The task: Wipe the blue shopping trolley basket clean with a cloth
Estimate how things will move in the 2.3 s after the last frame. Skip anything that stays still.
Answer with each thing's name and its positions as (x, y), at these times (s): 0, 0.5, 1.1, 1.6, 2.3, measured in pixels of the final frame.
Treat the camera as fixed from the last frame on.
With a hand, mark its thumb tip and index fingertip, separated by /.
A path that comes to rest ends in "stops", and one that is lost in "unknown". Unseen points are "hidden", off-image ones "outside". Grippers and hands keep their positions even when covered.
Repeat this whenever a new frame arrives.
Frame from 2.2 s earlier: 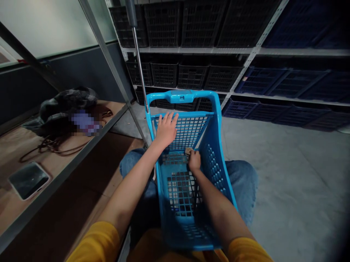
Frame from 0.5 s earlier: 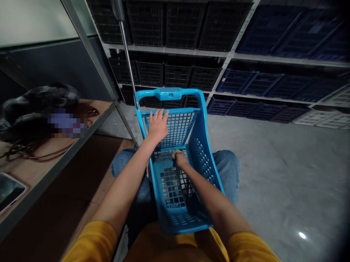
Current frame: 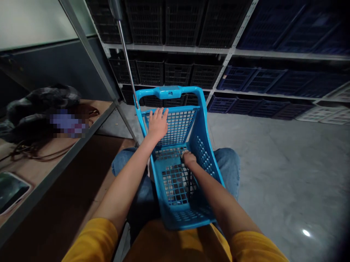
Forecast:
small beige cloth: (184, 155) (164, 161) (182, 147) (177, 153) (165, 154)
right hand: (186, 157)/(186, 154) (168, 168)/(167, 165) (184, 150)/(184, 146) (178, 157)/(178, 155) (167, 161)/(166, 156)

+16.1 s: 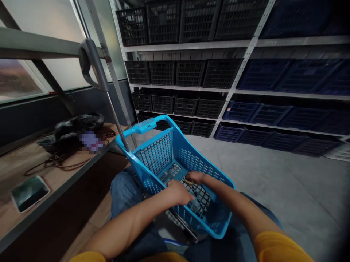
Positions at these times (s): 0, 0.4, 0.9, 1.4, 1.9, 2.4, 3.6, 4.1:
blue shopping trolley basket: (178, 176) (177, 177) (178, 171) (178, 182) (177, 182) (177, 180) (177, 184) (174, 181)
small beige cloth: (189, 180) (188, 180) (192, 165) (171, 145) (166, 144) (167, 140) (176, 156) (178, 148)
left hand: (195, 200)/(186, 196) (168, 142)/(170, 133) (162, 136)/(164, 129) (157, 143)/(158, 136) (160, 137)/(156, 138) stops
right hand: (191, 182)/(188, 182) (190, 179)/(188, 180) (195, 165)/(194, 166) (176, 150)/(172, 147) (170, 147)/(166, 144) (168, 146)/(165, 143) (178, 158)/(175, 156) (181, 155)/(178, 151)

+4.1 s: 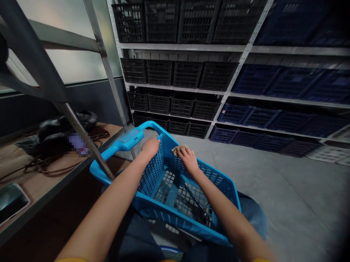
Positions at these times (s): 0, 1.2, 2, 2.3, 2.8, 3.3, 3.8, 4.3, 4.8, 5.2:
small beige cloth: (177, 151) (171, 146) (169, 156) (167, 146) (167, 157) (167, 162) (171, 167) (176, 171) (178, 172) (179, 171)
right hand: (180, 158)/(176, 153) (172, 150)/(170, 148) (168, 160)/(165, 157) (168, 154)/(164, 150) (168, 163)/(165, 160) (171, 164)/(167, 162) (171, 170)/(172, 171) (175, 172)/(175, 173) (177, 172)/(177, 175) (179, 171)/(179, 173)

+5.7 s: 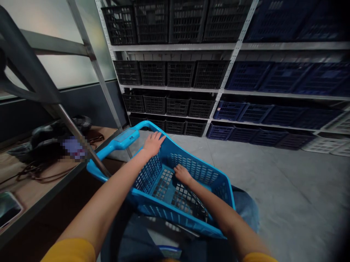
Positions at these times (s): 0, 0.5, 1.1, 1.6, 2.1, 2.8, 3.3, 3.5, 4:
small beige cloth: (176, 171) (175, 169) (162, 157) (180, 162) (170, 158) (165, 165) (166, 166) (178, 169) (166, 161)
left hand: (160, 145)/(165, 136) (173, 142)/(170, 141) (170, 141)/(168, 141) stops
right hand: (175, 172)/(176, 173) (175, 171)/(175, 172) (161, 160)/(161, 159) (179, 166)/(179, 165) (169, 162)/(169, 162) (163, 166)/(164, 166) (166, 170)/(167, 171) (177, 173)/(179, 175) (165, 164)/(166, 164)

